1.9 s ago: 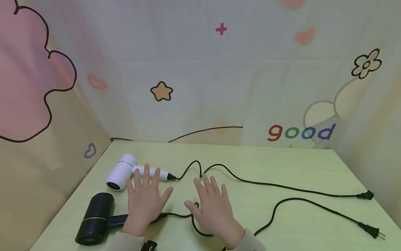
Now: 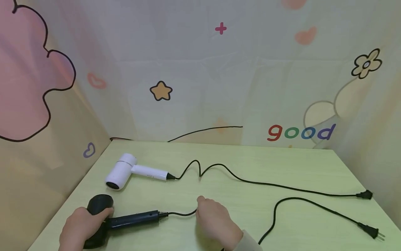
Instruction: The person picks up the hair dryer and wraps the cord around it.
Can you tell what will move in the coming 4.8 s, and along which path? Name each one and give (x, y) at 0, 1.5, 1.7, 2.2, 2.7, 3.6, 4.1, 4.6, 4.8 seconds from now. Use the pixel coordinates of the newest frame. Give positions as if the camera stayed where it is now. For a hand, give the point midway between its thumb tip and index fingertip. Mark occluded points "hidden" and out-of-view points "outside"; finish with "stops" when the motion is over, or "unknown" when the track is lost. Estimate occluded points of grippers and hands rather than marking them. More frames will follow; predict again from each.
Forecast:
black hair dryer with cord: (113, 222) (193, 156) (194, 156) (208, 156) (215, 174) (204, 175) (198, 168) (192, 162) (192, 161)
left hand: (111, 207) (180, 150) (182, 149) (199, 149) (210, 158) (198, 157) (190, 153) (182, 149) (182, 149)
right hand: (203, 204) (250, 182) (250, 180) (224, 190) (236, 179) (242, 163) (244, 181) (238, 193) (234, 195)

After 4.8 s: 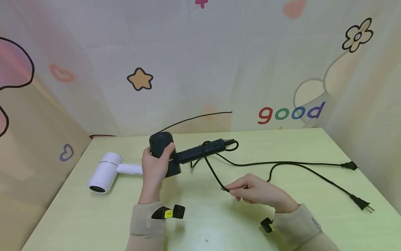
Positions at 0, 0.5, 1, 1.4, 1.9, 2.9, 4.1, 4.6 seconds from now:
black hair dryer with cord: (180, 158) (180, 156) (181, 156) (182, 168) (184, 179) (186, 171) (177, 154) (178, 154)
left hand: (168, 143) (170, 143) (172, 144) (177, 149) (182, 155) (180, 148) (163, 140) (164, 140)
right hand: (227, 187) (228, 188) (231, 181) (236, 161) (239, 145) (240, 134) (219, 195) (217, 189)

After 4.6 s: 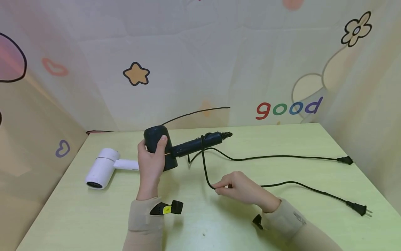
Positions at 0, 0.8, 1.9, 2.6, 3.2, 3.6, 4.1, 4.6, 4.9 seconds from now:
black hair dryer with cord: (175, 151) (181, 153) (190, 167) (197, 166) (190, 154) stops
left hand: (161, 136) (167, 138) (184, 144) (191, 142) (179, 136) (174, 136) (172, 137) (175, 138) (176, 139)
right hand: (215, 185) (222, 163) (236, 149) (236, 149) (228, 155) (227, 161) (221, 167) (221, 165) (223, 163)

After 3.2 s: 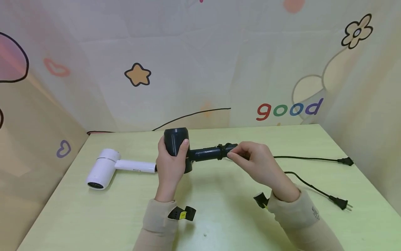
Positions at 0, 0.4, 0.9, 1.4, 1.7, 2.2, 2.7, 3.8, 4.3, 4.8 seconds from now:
black hair dryer with cord: (191, 155) (190, 153) (189, 151) (189, 152) (189, 153) (188, 154) (186, 158) (194, 178) (193, 170) (189, 156)
left hand: (181, 136) (175, 137) (173, 137) (176, 139) (177, 140) (176, 140) (178, 140) (192, 153) (191, 146) (180, 138)
right hand: (229, 155) (228, 161) (223, 167) (222, 166) (224, 164) (229, 162) (236, 157) (243, 151) (244, 153) (237, 165)

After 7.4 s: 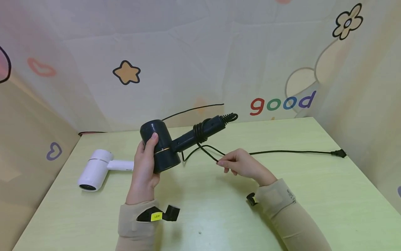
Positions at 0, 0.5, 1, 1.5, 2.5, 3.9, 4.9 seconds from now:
black hair dryer with cord: (175, 145) (181, 155) (191, 173) (192, 178) (187, 164) (169, 144) (171, 143)
left hand: (160, 133) (169, 137) (184, 148) (189, 152) (180, 140) (153, 131) (152, 132)
right hand: (219, 162) (228, 155) (233, 147) (237, 144) (234, 156) (221, 174) (215, 175)

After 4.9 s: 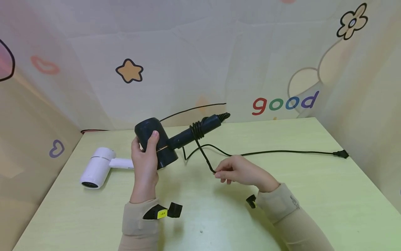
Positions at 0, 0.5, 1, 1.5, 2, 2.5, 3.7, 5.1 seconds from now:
black hair dryer with cord: (173, 142) (177, 145) (182, 148) (186, 156) (194, 177) (196, 181) (192, 167) (179, 147)
left hand: (155, 131) (161, 132) (168, 133) (175, 137) (189, 150) (195, 153) (188, 141) (164, 131)
right hand: (216, 174) (221, 167) (224, 162) (230, 160) (229, 160) (233, 153) (236, 152) (212, 162)

